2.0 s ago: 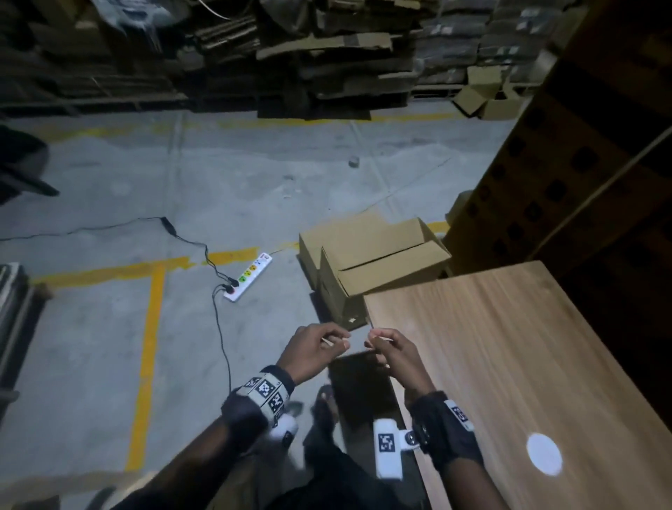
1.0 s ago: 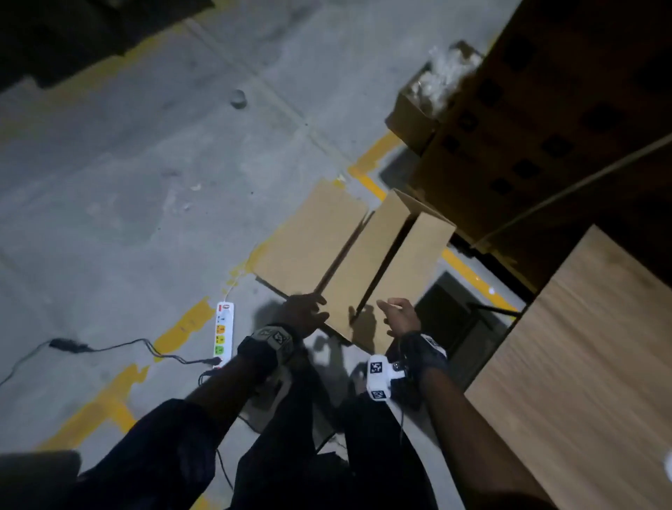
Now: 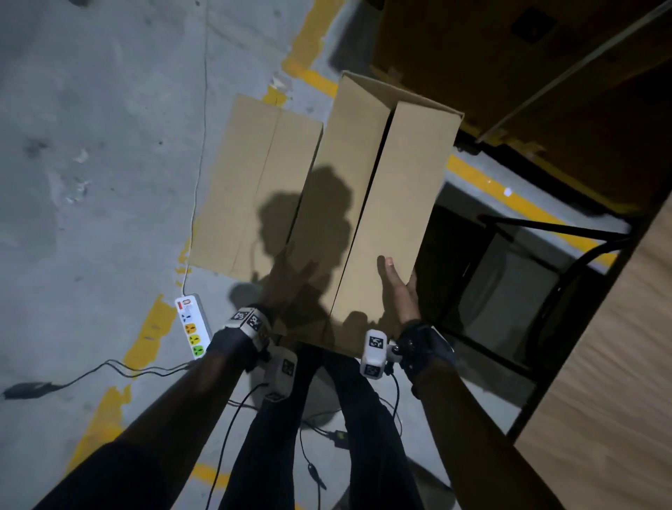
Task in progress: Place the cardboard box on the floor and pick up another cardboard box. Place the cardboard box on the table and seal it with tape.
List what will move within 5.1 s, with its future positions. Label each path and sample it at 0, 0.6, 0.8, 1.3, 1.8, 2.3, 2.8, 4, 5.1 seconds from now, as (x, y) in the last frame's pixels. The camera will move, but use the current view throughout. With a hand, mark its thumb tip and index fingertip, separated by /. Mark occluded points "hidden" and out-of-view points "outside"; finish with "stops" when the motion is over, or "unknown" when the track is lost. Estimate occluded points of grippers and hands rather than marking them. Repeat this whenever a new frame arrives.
long brown cardboard box: (365, 212) (434, 90) (595, 77) outside outside outside outside outside outside
left hand: (322, 263)/(293, 242) (346, 210)/(256, 107) unknown
right hand: (387, 259)/(411, 266) (585, 194)/(559, 187) unknown

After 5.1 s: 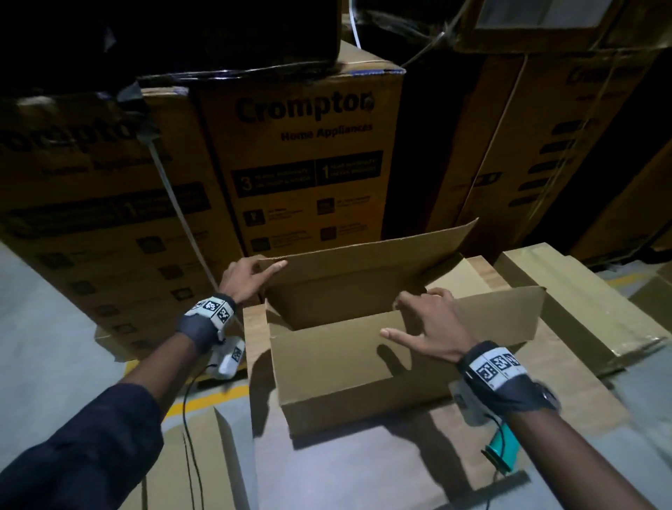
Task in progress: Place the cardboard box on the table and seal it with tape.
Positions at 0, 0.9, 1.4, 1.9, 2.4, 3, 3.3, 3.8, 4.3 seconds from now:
long brown cardboard box: (383, 336) (385, 328) (368, 329) (368, 326) (363, 329) (369, 335) (368, 331) (374, 333) (379, 341)
right hand: (379, 328)/(392, 308) (362, 336)/(373, 317) (354, 337)/(364, 304) (347, 346)/(345, 277) (340, 355)/(344, 277) (353, 339)/(370, 311) (363, 345)/(369, 311) (437, 323)/(449, 298) (480, 317)/(495, 316)

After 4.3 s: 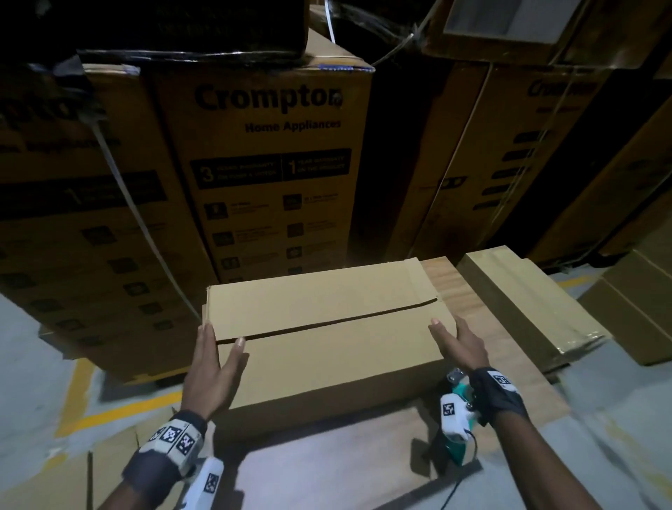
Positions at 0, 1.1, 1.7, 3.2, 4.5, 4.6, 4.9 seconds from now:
long brown cardboard box: (331, 342) (355, 340) stops
teal tape dispenser with tape roll: (460, 405) (498, 411) (598, 433) (206, 278) (152, 242) (151, 238) (181, 254)
left hand: (241, 342)/(205, 321) (383, 410)/(364, 361) (389, 402)/(381, 366) (257, 329)/(276, 335) (207, 334)/(204, 331) (212, 337)/(206, 331) (213, 342)/(209, 333)
right hand: (434, 318)/(450, 316) (461, 437)/(476, 424) (549, 448)/(567, 447) (335, 354)/(327, 320) (358, 315)/(337, 293) (357, 314)/(335, 292) (358, 321)/(339, 304)

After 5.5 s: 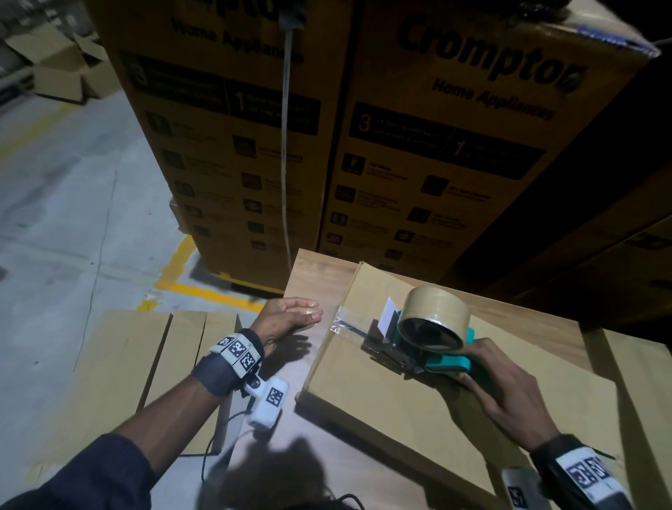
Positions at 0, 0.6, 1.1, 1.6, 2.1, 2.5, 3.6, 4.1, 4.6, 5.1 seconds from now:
long brown cardboard box: (452, 391) (452, 391) (452, 391) (452, 391) (452, 391) (452, 391) (492, 416) (484, 404) (451, 367) (405, 331)
teal tape dispenser with tape roll: (423, 334) (417, 333) (416, 334) (417, 335) (494, 370) (586, 421) (600, 442) (590, 430) (540, 397) (474, 357)
left hand: (316, 322)/(316, 308) (315, 330)/(309, 311) (351, 365)/(337, 315) (373, 368)/(358, 307) (379, 381)/(357, 308) (382, 381)/(362, 310) (470, 459)/(445, 366) outside/(528, 416) (455, 448)/(439, 341) (435, 420)/(430, 336)
right hand: (458, 382)/(453, 351) (455, 379)/(446, 349) (453, 375)/(448, 349) (455, 379)/(451, 349) (533, 422)/(529, 384) (631, 475)/(630, 445) (633, 491)/(637, 461) (625, 480)/(630, 452) (560, 451)/(565, 422) (491, 417)/(504, 381)

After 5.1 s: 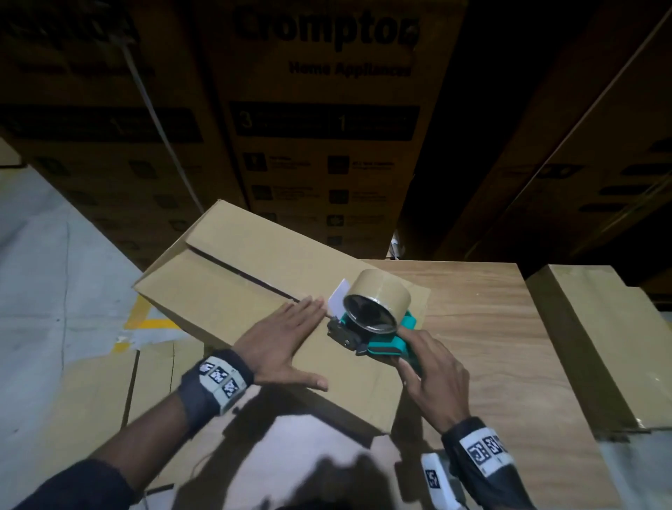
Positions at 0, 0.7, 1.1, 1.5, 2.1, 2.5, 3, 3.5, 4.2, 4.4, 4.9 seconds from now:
long brown cardboard box: (289, 307) (292, 304) (305, 301) (317, 302) (316, 303) (285, 281) (275, 279) (275, 281) (280, 278) (283, 276) (291, 276)
teal tape dispenser with tape roll: (371, 318) (380, 319) (415, 338) (422, 346) (430, 351) (378, 325) (403, 330) (445, 354) (440, 365) (499, 392) (424, 395)
left hand: (327, 385)/(327, 307) (388, 376)/(339, 309) (388, 376)/(337, 304) (401, 389)/(370, 311) (427, 416)/(402, 334) (377, 383)/(363, 321) (359, 374)/(347, 297) (366, 370)/(368, 312) (380, 356)/(386, 315) (390, 358)/(384, 317) (372, 374)/(389, 316)
right hand: (396, 370)/(397, 333) (414, 365)/(407, 330) (455, 390)/(447, 351) (447, 398)/(446, 367) (451, 411)/(449, 376) (402, 376)/(399, 341) (436, 387)/(427, 348) (480, 420)/(475, 376) (486, 432)/(471, 381) (538, 471)/(526, 416) (442, 446)/(437, 417)

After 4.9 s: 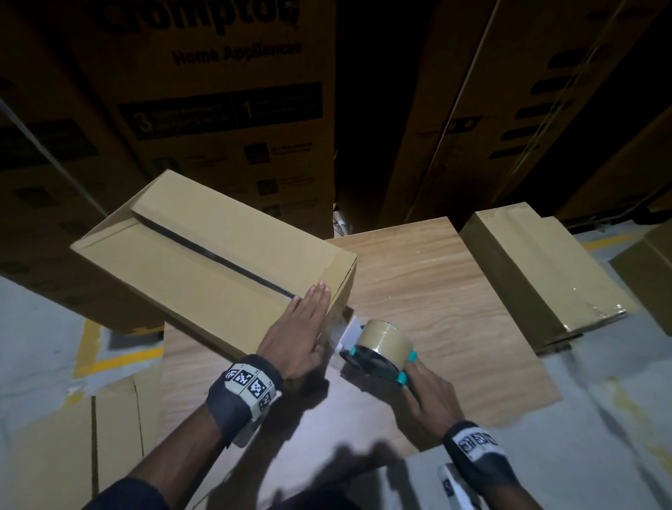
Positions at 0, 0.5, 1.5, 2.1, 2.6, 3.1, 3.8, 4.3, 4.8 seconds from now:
long brown cardboard box: (223, 271) (225, 269) (285, 270) (278, 272) (260, 290) (261, 280) stops
teal tape dispenser with tape roll: (378, 352) (355, 334) (410, 379) (423, 406) (300, 363) (266, 379) (281, 390) (275, 390) (285, 352)
left hand: (324, 345)/(327, 286) (322, 357)/(328, 287) (297, 389)/(312, 336) (274, 379)/(292, 331) (211, 343)/(246, 352) (227, 389)/(256, 386) (241, 424)/(258, 417) (229, 438)/(236, 434) (212, 372)/(239, 379)
right hand: (401, 393)/(393, 368) (383, 372)/(373, 344) (386, 392)/(399, 385) (408, 426)/(419, 409) (316, 421)/(322, 389) (302, 431)/(299, 403) (308, 444)/(309, 416) (306, 443)/(302, 416) (311, 408)/(312, 379)

